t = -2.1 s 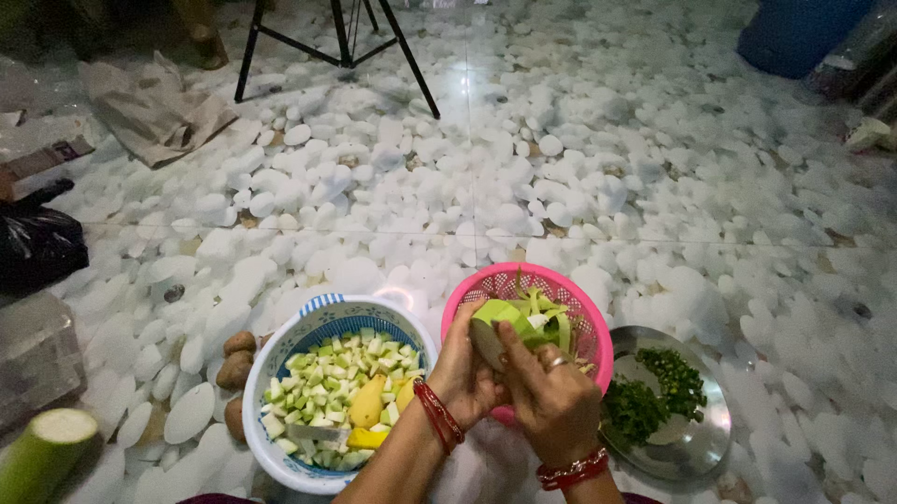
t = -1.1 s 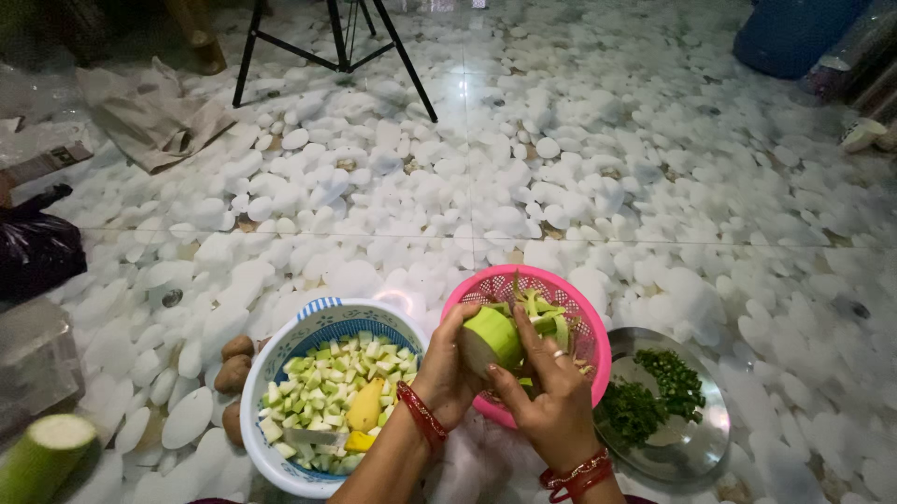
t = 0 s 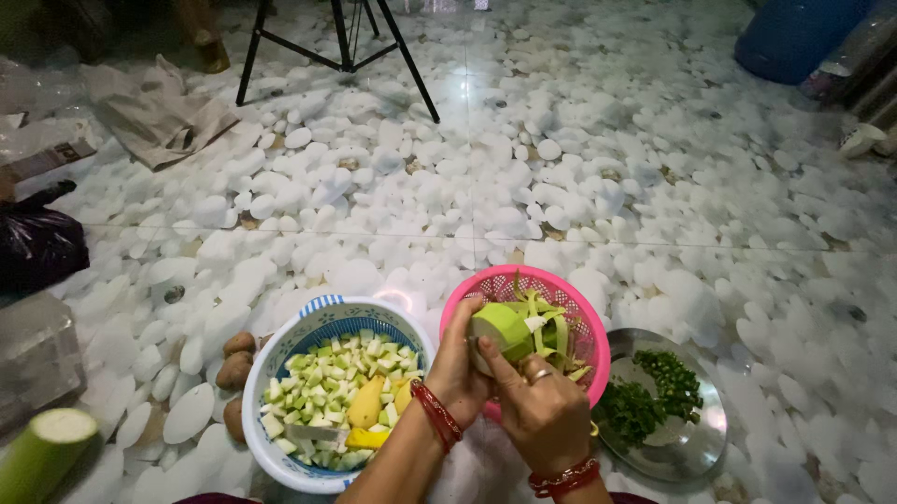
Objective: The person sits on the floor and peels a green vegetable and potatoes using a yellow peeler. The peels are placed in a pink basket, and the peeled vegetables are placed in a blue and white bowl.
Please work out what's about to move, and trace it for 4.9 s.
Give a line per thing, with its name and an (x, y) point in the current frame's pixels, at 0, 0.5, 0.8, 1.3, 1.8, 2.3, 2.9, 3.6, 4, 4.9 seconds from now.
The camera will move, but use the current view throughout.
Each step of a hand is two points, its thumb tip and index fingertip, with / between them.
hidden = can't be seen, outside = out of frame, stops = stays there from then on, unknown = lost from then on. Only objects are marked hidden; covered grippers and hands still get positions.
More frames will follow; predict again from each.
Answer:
pale green bottle gourd chunk: (500, 333) (483, 339) (481, 341) (484, 338) stops
left hand: (475, 297)/(517, 312) (458, 305)/(498, 313) (460, 308)/(498, 307) (456, 312)/(503, 309) (462, 315)/(505, 305) (475, 306)/(506, 312) (473, 307)/(501, 313) (473, 309)/(503, 309) (476, 308)/(500, 304) (460, 306)/(498, 306)
right hand: (496, 379)/(488, 338) (491, 370)/(518, 304) (486, 373)/(513, 310) (493, 373)/(519, 314) (496, 365)/(524, 310) (511, 358)/(520, 315) (488, 378)/(509, 316) (489, 374)/(518, 313) (494, 367)/(516, 316) (492, 372)/(526, 313)

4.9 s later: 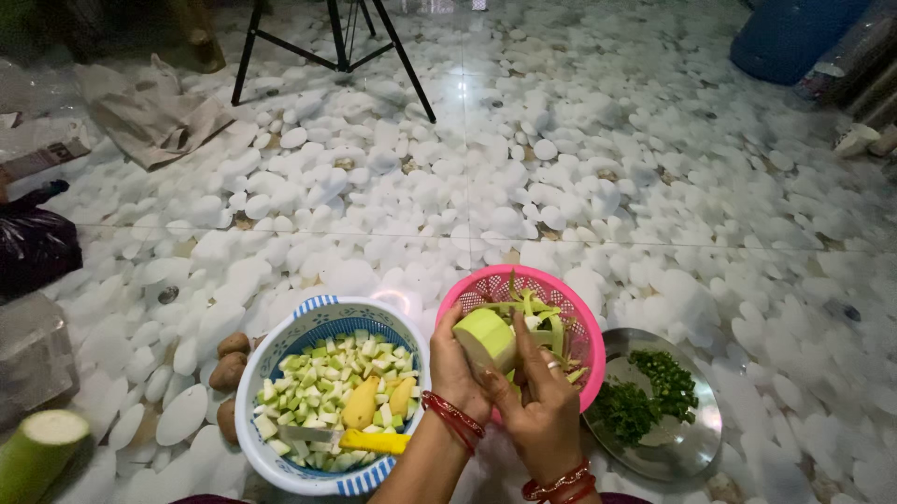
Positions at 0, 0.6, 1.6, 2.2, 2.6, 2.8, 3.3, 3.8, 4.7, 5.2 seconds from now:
left hand: (455, 306)/(494, 306) (455, 304)/(497, 310) (457, 309)/(486, 311) (470, 306)/(494, 309) (468, 303)/(497, 307) (466, 308)/(497, 308) (464, 303)/(499, 313) (459, 298)/(490, 302) (475, 304)/(499, 305) (472, 312)/(500, 307)
right hand: (487, 371)/(521, 313) (494, 379)/(482, 341) (496, 371)/(498, 324) (481, 383)/(503, 319) (490, 384)/(476, 342) (489, 377)/(515, 320) (490, 391)/(482, 342) (478, 378)/(501, 318) (494, 389)/(472, 349) (491, 372)/(496, 327)

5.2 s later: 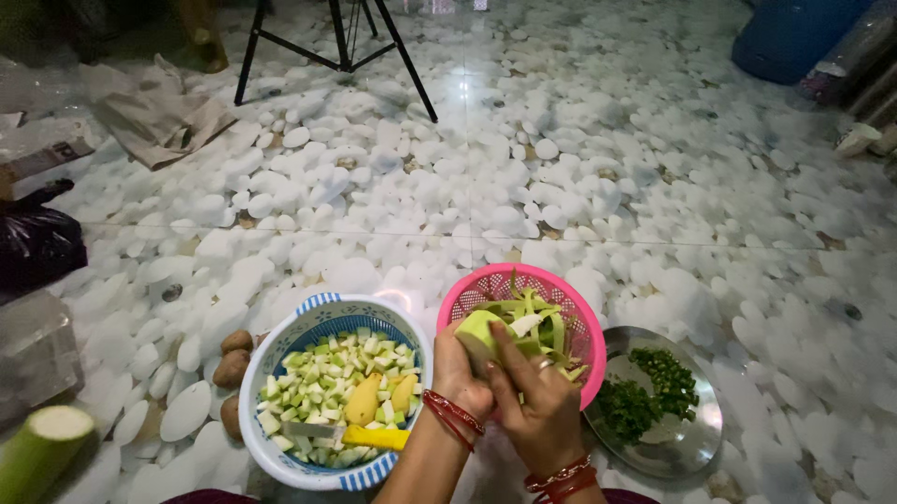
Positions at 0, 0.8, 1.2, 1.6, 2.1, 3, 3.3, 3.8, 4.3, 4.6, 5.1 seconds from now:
pale green bottle gourd chunk: (481, 337) (486, 342) (453, 346) (333, 422) (212, 474) outside outside (307, 465) (334, 439) (345, 414) (340, 405)
yellow peeler: hidden hidden (521, 319) (519, 338) (511, 341) stops
yellow-handled knife: (342, 434) (342, 434) (342, 434) (342, 434) (342, 434) (313, 425) (257, 441) (326, 453) (338, 418) (328, 399) (358, 397)
left hand: (473, 309)/(501, 303) (468, 316)/(494, 309) (421, 316)/(462, 315) (297, 388)/(331, 375) (147, 456)/(187, 425) outside/(176, 499) outside/(170, 498) (266, 421)/(301, 410) (291, 402)/(331, 389) (291, 397)/(330, 382) (300, 405)/(325, 380)
right hand: (492, 368)/(498, 323) (486, 378)/(480, 336) (529, 345)/(529, 316) (532, 330)/(530, 330) (535, 324)/(544, 304) (346, 418)/(346, 406) (291, 436)/(300, 420) (318, 501)/(349, 431) (316, 498)/(364, 418) (335, 456)/(359, 415) (384, 407)/(380, 442)

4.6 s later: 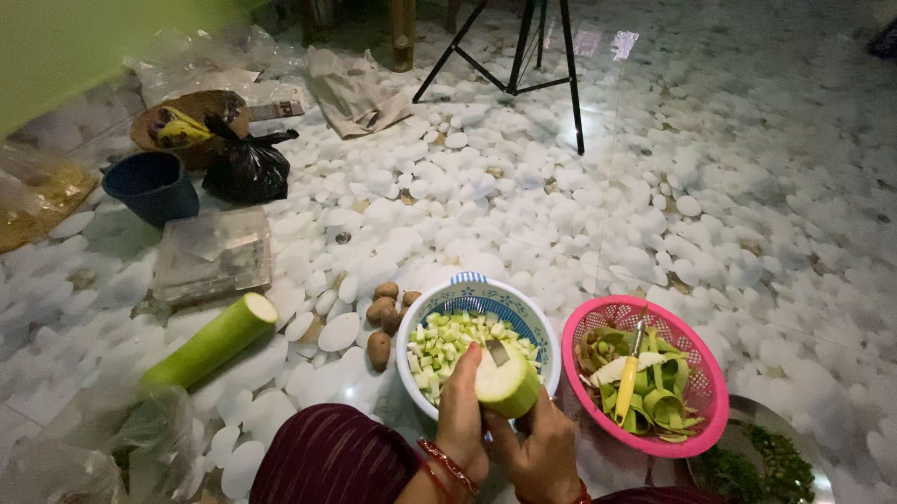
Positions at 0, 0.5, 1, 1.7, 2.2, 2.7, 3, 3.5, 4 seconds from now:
pale green bottle gourd chunk: (506, 381) (505, 372) (495, 369) (464, 378) (472, 411) (475, 420) (472, 410) (494, 383) (469, 368)
yellow-handled knife: (505, 363) (503, 374) (499, 387) (518, 375) (518, 391) (490, 407) (472, 395) (490, 380) (485, 386)
left hand: (469, 352)/(496, 351) (482, 360)/(490, 349) (491, 373)/(475, 344) (476, 371)/(472, 356) (465, 376)/(485, 378) (470, 378)/(491, 385) (448, 360)/(481, 370) (462, 365)/(490, 349) (461, 347)/(458, 331)
right hand: (492, 412)/(512, 387) (519, 391)/(504, 421) (508, 382)/(499, 419) (524, 385)/(512, 386) (485, 435)/(521, 385) (475, 447)/(511, 415) (473, 429)/(494, 417) (492, 413)/(481, 399) (495, 387)/(478, 428)

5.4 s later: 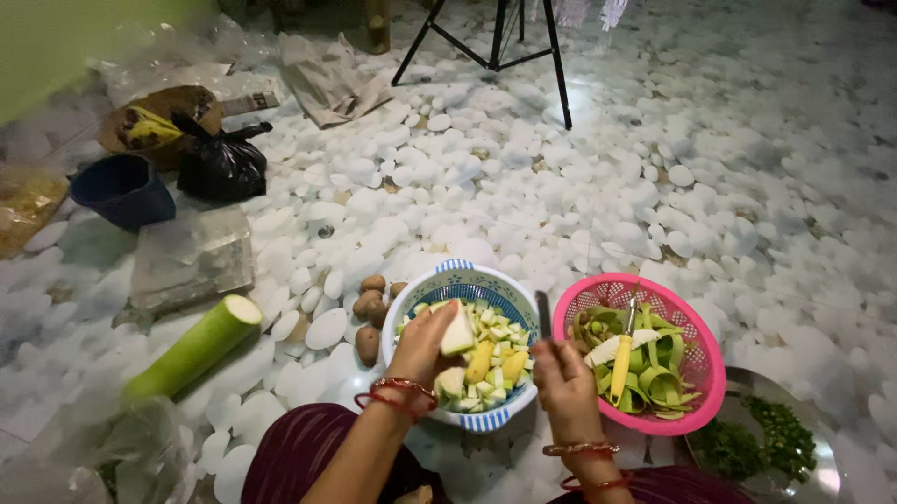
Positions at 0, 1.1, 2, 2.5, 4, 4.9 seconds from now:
yellow-handled knife: (547, 333) (484, 355) (483, 398) (481, 364) (498, 352) (482, 364)
peeled bottle gourd half: (455, 329) (494, 374) (451, 380) (430, 359) (488, 363) (491, 362)
left hand: (451, 305)/(461, 311) (468, 339)/(490, 342) (444, 387)/(443, 370) (424, 370)/(421, 349) (480, 373)/(484, 352) (482, 376)/(483, 361)
right hand: (540, 345)/(531, 351) (481, 403)/(479, 372) (492, 368)/(476, 406) (493, 363)/(484, 389) (493, 372)/(489, 382) (491, 377)/(482, 380)

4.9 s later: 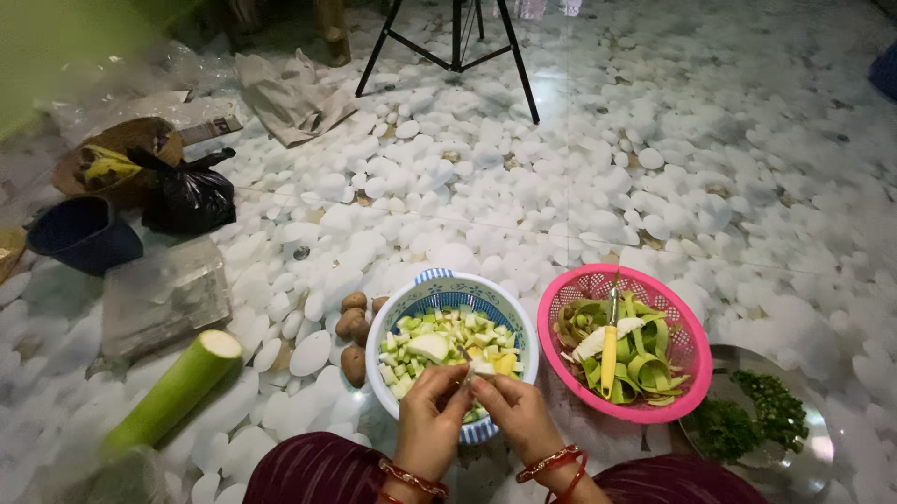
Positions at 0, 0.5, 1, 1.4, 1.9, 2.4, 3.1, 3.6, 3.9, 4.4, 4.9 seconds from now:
yellow-handled knife: (469, 372) (467, 371) (472, 361) (506, 366) (510, 349) (494, 354) (478, 359) (476, 357) (480, 357) (482, 353) (472, 364)
peeled bottle gourd wedge: (446, 382) (446, 382) (446, 382) (446, 382) (451, 378) (456, 373) (460, 378) (471, 374) (472, 371) (472, 372) (482, 370)
left hand: (468, 386)/(469, 370) (469, 389)/(470, 379) (476, 388)/(477, 368) (459, 367)/(451, 352) (472, 393)/(461, 385) (458, 388)/(454, 368) (455, 392)/(454, 375) (465, 391)/(460, 372) (465, 389)/(459, 367) (471, 389)/(467, 368) (469, 388)/(471, 368)
right hand: (479, 385)/(471, 389) (477, 387)/(480, 407) (479, 381)/(477, 392) (509, 350)/(507, 389) (524, 346)/(511, 382) (485, 375)/(497, 384) (480, 379)/(502, 399) (482, 380)/(503, 403) (485, 379)/(487, 397) (485, 379)/(480, 384) (481, 382)/(478, 391)

